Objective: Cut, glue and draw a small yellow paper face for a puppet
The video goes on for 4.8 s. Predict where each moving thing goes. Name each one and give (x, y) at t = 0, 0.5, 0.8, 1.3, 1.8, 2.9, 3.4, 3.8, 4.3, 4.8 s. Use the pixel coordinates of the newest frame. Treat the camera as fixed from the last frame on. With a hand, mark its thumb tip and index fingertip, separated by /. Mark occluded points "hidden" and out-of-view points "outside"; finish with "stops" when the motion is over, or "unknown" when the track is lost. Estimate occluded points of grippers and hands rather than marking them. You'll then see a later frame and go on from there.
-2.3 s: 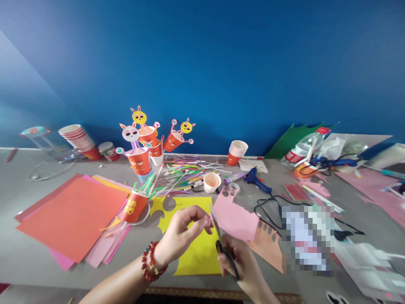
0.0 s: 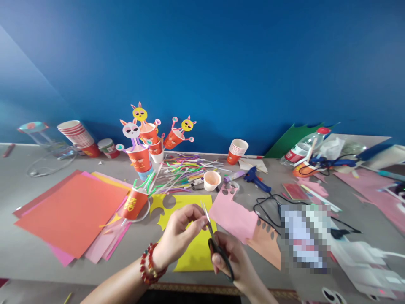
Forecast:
black-handled scissors: (214, 239) (214, 239) (215, 239) (215, 239) (217, 241) (229, 220) (221, 220) (222, 219) (218, 217) (210, 237)
small pink paper cutout: (206, 221) (207, 221) (206, 221) (206, 221) (208, 222) (212, 225) (209, 236) (207, 229) (206, 231) (202, 221)
left hand: (206, 216)/(204, 228) (206, 216)/(203, 228) (206, 216)/(204, 228) (205, 216)/(203, 227) (207, 217)/(206, 227) (209, 225)/(210, 235) (208, 233)/(203, 237) (208, 225)/(200, 231) (208, 229)/(204, 237) (204, 218)/(200, 225)
right hand: (214, 258)/(216, 256) (215, 259)/(219, 257) (215, 258)/(222, 257) (216, 261)/(222, 257) (215, 260)/(223, 257) (211, 228)/(214, 234) (204, 236)/(210, 238) (206, 232)/(208, 231) (203, 229)/(210, 232) (210, 256)/(209, 255)

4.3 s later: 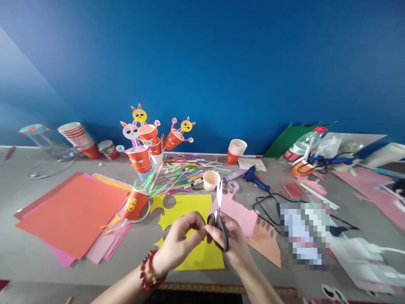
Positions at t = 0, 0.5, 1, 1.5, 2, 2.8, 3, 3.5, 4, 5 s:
black-handled scissors: (218, 215) (210, 235) (209, 234) (211, 234) (219, 218) (215, 228) (213, 236) stops
small pink paper cutout: (206, 229) (202, 219) (201, 218) (201, 218) (210, 228) (205, 220) stops
left hand: (208, 226)/(204, 235) (204, 216)/(200, 223) (204, 216)/(200, 222) (204, 216)/(200, 222) (208, 230)/(203, 235) (205, 217)/(202, 224) stops
right hand: (203, 227)/(210, 230) (210, 253)/(209, 253) (207, 252)/(209, 252) (206, 248)/(212, 251) (208, 230)/(211, 230) (203, 242)/(212, 243) (207, 254)/(213, 251) (204, 252)/(215, 252) (204, 252)/(218, 251) (206, 255)/(220, 253)

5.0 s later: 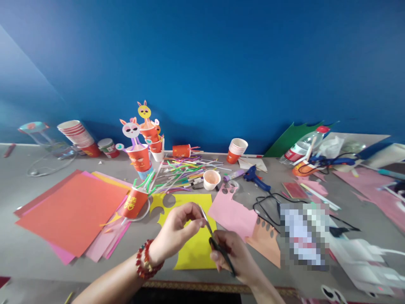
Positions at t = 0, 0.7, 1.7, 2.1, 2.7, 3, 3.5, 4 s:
black-handled scissors: (213, 238) (213, 237) (213, 236) (224, 232) (234, 227) (231, 225) (231, 222) (231, 220)
small pink paper cutout: (203, 221) (203, 220) (202, 219) (201, 217) (202, 221) (199, 217) (196, 212) (195, 213)
left hand: (206, 219)/(202, 224) (205, 218)/(201, 223) (203, 217)/(201, 221) (202, 213)/(199, 218) (202, 219)/(201, 222) (199, 216)/(197, 219) (197, 212)/(194, 212) (194, 212)/(192, 215)
right hand: (205, 255)/(219, 253) (204, 255)/(219, 251) (206, 251)/(221, 250) (213, 243)/(224, 246) (234, 231)/(238, 222) (234, 230)/(237, 226) (239, 227)/(238, 215) (237, 228)/(236, 225)

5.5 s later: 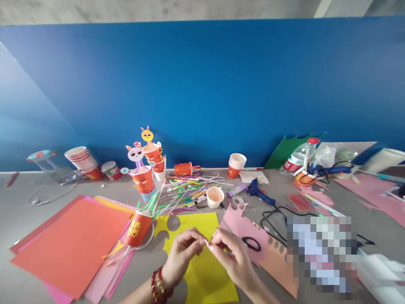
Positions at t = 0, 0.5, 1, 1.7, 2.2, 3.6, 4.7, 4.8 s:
small pink paper cutout: (206, 242) (196, 232) (202, 237) (206, 243) stops
red cup puppet with small yellow face: (183, 169) (183, 169) (183, 169) (183, 169) (182, 166) (178, 155) (182, 168) (182, 168)
left hand: (204, 241)/(205, 244) (197, 231)/(195, 234) (202, 238)/(200, 241) (206, 242)/(203, 245) stops
right hand: (212, 242)/(218, 253) (216, 229)/(224, 246) (219, 204)/(223, 210) (191, 174)/(190, 172) (191, 168)/(187, 169) (184, 154)/(179, 155) (183, 167)/(181, 172) (183, 166)/(180, 171)

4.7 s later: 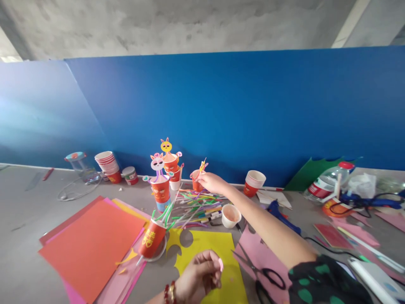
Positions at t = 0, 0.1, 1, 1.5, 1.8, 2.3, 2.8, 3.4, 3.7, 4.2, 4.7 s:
small pink paper cutout: (221, 264) (220, 264) (220, 263) (219, 262) (220, 262) (219, 262) (219, 262) (220, 262) (220, 263) (218, 260) (215, 250)
left hand: (221, 264)/(218, 266) (221, 265)/(217, 267) (220, 262)/(216, 265) (220, 262)/(216, 266) (220, 261)/(217, 265) (220, 261)/(217, 265) (220, 261)/(217, 265) (221, 262)/(217, 266) (220, 262)/(217, 266) (219, 259)/(215, 263) (214, 249)/(212, 255)
right hand: (199, 180)/(196, 185) (199, 179)/(195, 183) (187, 179)/(187, 174) (190, 178)/(190, 173) (188, 178)/(188, 173) (190, 178)/(189, 173) (192, 179)/(192, 174) (195, 175)/(190, 175) (194, 177)/(190, 177) (206, 190)/(203, 183) (223, 265)/(221, 256)

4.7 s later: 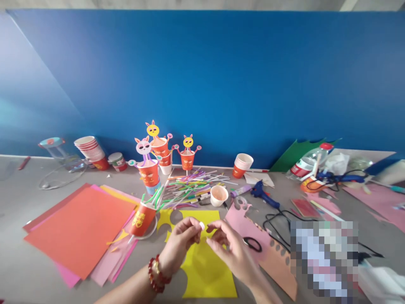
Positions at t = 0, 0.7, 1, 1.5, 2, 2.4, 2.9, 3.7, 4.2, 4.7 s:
small pink paper cutout: (202, 225) (210, 236) (207, 236) (218, 241) (214, 240) (214, 239) (213, 238) (202, 229) hidden hidden
left hand: (200, 225)/(199, 230) (209, 234)/(205, 240) (212, 236)/(206, 242) (205, 257)/(209, 258) (214, 238)/(214, 243) (214, 236)/(211, 242) (213, 236)/(210, 241) (202, 225)/(200, 232) (194, 231)/(194, 238) (198, 251)/(196, 257)
right hand: (208, 238)/(207, 230) (212, 232)/(215, 242) (207, 232)/(213, 243) (218, 238)/(224, 248) (217, 237)/(219, 248) (221, 235)/(221, 238) (261, 196)/(262, 190) (241, 200)/(237, 199) (240, 224)/(236, 224) (232, 242)/(225, 242)

